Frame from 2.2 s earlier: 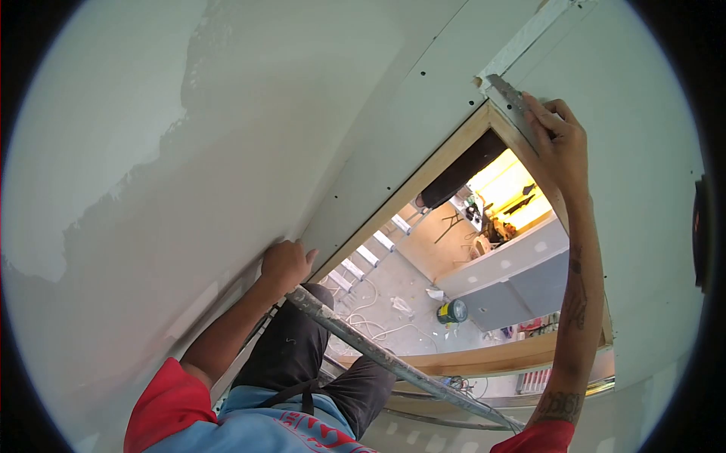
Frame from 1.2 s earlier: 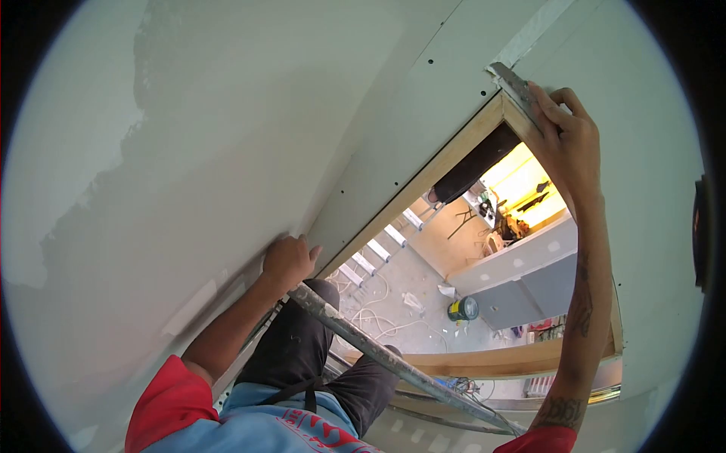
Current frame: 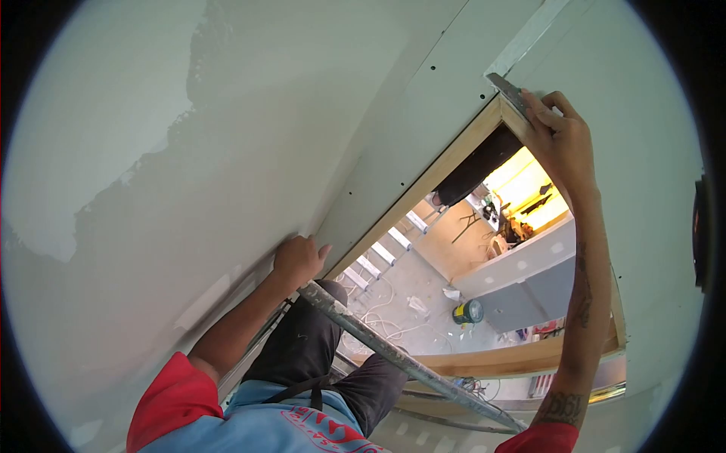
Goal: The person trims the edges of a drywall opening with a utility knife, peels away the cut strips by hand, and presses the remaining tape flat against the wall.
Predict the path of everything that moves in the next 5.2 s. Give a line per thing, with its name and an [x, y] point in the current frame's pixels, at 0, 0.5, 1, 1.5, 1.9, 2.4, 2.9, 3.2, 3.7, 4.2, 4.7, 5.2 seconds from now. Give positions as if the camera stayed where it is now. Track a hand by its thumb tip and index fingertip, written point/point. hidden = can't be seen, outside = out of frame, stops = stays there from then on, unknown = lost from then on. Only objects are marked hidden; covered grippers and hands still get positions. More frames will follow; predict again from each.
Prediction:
green utility knife: [517, 100] [516, 97] [517, 96] [451, 246] [414, 281] [403, 279] [626, 165] hidden [625, 25] [620, 24] [598, 25] [616, 19]
left hand: [329, 247]/[307, 250] [330, 247]/[308, 251] [329, 248]/[306, 251] [414, 161]/[407, 126] [486, 97]/[478, 50] unknown
right hand: [534, 115]/[524, 90] [534, 112]/[526, 87] [535, 113]/[523, 89] [448, 253]/[463, 235] [413, 288]/[419, 278] [403, 284]/[409, 274] [612, 193]/[632, 171] unknown

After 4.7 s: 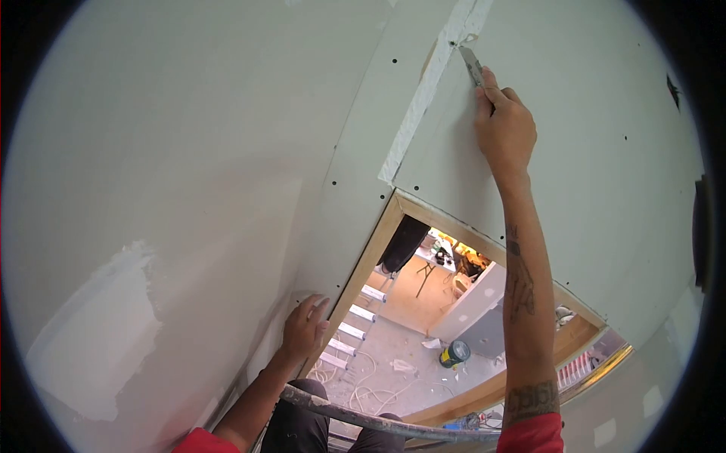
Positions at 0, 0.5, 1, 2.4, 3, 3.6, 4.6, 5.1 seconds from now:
green utility knife: [476, 74] [495, 55] [490, 63] [508, 65] [469, 84] [480, 66] [416, 329] [396, 368]
left hand: [329, 322]/[327, 302] [338, 331]/[336, 312] [331, 330]/[330, 312] [339, 333]/[336, 317] [337, 334]/[332, 318] [337, 334]/[335, 319] [465, 81]/[460, 39] [461, 133]/[467, 83]
right hand: [483, 93]/[484, 73] [501, 73]/[504, 54] [493, 85]/[496, 63] [505, 83]/[508, 63] [484, 95]/[482, 79] [491, 81]/[488, 64] [413, 333]/[425, 315] [393, 372]/[403, 359]

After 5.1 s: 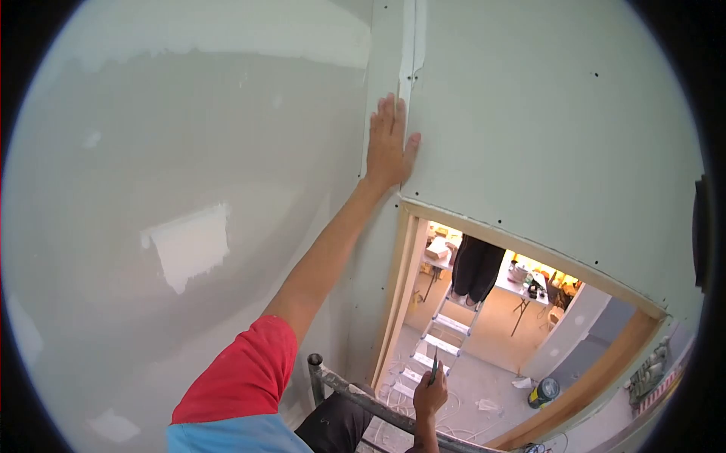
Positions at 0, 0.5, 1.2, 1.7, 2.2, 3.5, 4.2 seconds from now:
green utility knife: [433, 370] [427, 366] [427, 359] [394, 75] [407, 71] [410, 83] [408, 101]
left hand: [426, 141]/[414, 104] [425, 60]/[399, 41] [428, 347]/[427, 346] [393, 78]/[390, 63] [408, 73]/[409, 63] [409, 89]/[412, 78] [408, 107]/[410, 94]
right hand: [429, 373]/[442, 362] [423, 373]/[434, 364] [405, 378]/[440, 359] [398, 383]/[419, 367] [397, 382]/[412, 368] [382, 394]/[399, 380] [382, 394]/[401, 380]

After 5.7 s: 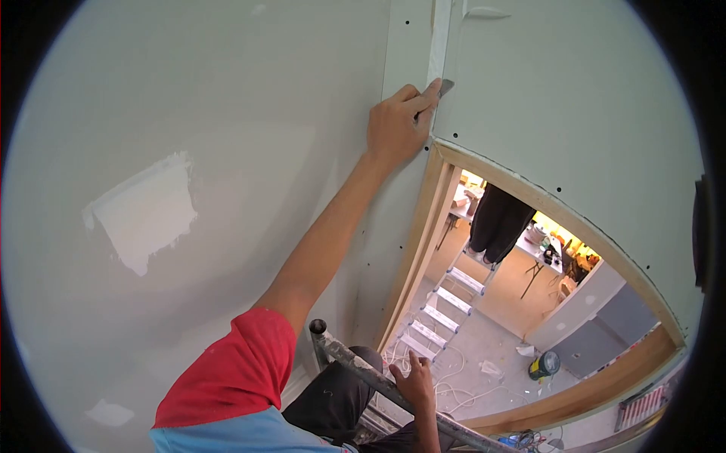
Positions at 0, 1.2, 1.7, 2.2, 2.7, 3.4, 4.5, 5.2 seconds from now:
green utility knife: [437, 94] [433, 97] [434, 98] [429, 115] [420, 144] [433, 101] [431, 105] [428, 136]
curled white drywall strip: [485, 14] [341, 113] [345, 118] [345, 133] [339, 161] [311, 209] [312, 210] [312, 236]
left hand: [431, 104]/[441, 84] [429, 103]/[433, 84] [433, 106]/[440, 88] [428, 125]/[434, 105] [415, 151]/[424, 133] [430, 108]/[433, 92] [430, 114]/[433, 96] [423, 144]/[431, 129]
right hand: [391, 369]/[413, 352] [390, 368]/[408, 356] [389, 369]/[404, 359] stops

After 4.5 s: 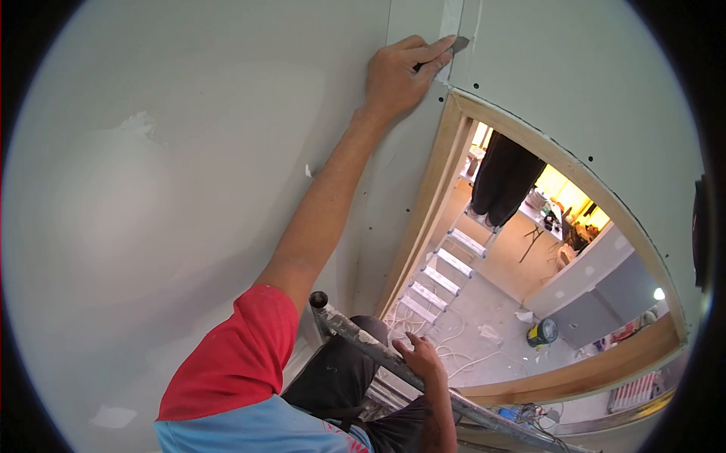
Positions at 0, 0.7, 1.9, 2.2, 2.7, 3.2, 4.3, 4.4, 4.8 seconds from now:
green utility knife: [448, 51] [445, 85] [583, 193] [610, 59] outside outside stops
curled white drywall strip: [307, 171] [309, 201] hidden hidden hidden hidden hidden hidden hidden
left hand: [448, 60]/[451, 40] [438, 94]/[449, 77] [453, 102]/[441, 102] [404, 133]/[399, 140] [378, 299]/[367, 291] [369, 289]/[363, 277] [364, 294]/[359, 281] stops
right hand: [393, 342]/[409, 333] [394, 342]/[410, 332] [554, 203]/[573, 185] [607, 76]/[608, 62] outside outside outside outside outside

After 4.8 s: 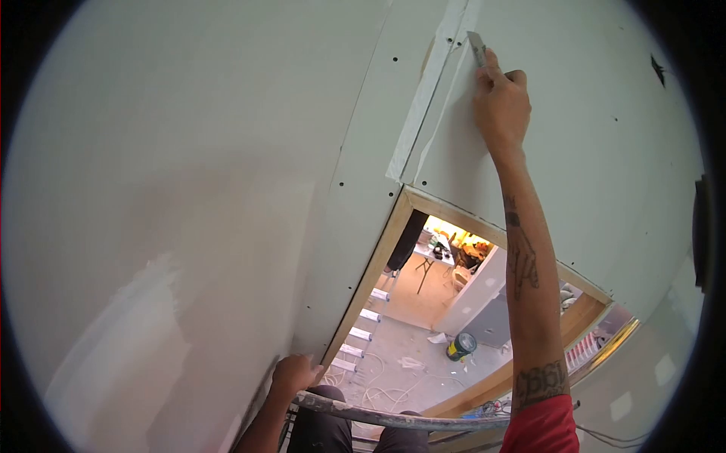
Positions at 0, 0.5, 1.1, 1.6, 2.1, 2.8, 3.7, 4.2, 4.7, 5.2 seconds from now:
green utility knife: [481, 58] [475, 62] [483, 57] [469, 66] [478, 58] [479, 74] [460, 90] [478, 68] [496, 71] [482, 71]
right hand: [485, 74]/[487, 54] [483, 81]/[481, 62] [487, 73]/[488, 55] [479, 87]/[478, 63] [486, 88]/[485, 55] [480, 98]/[478, 73] [473, 107]/[470, 84] [486, 84]/[481, 63] [494, 86]/[494, 63] [488, 88]/[489, 66]

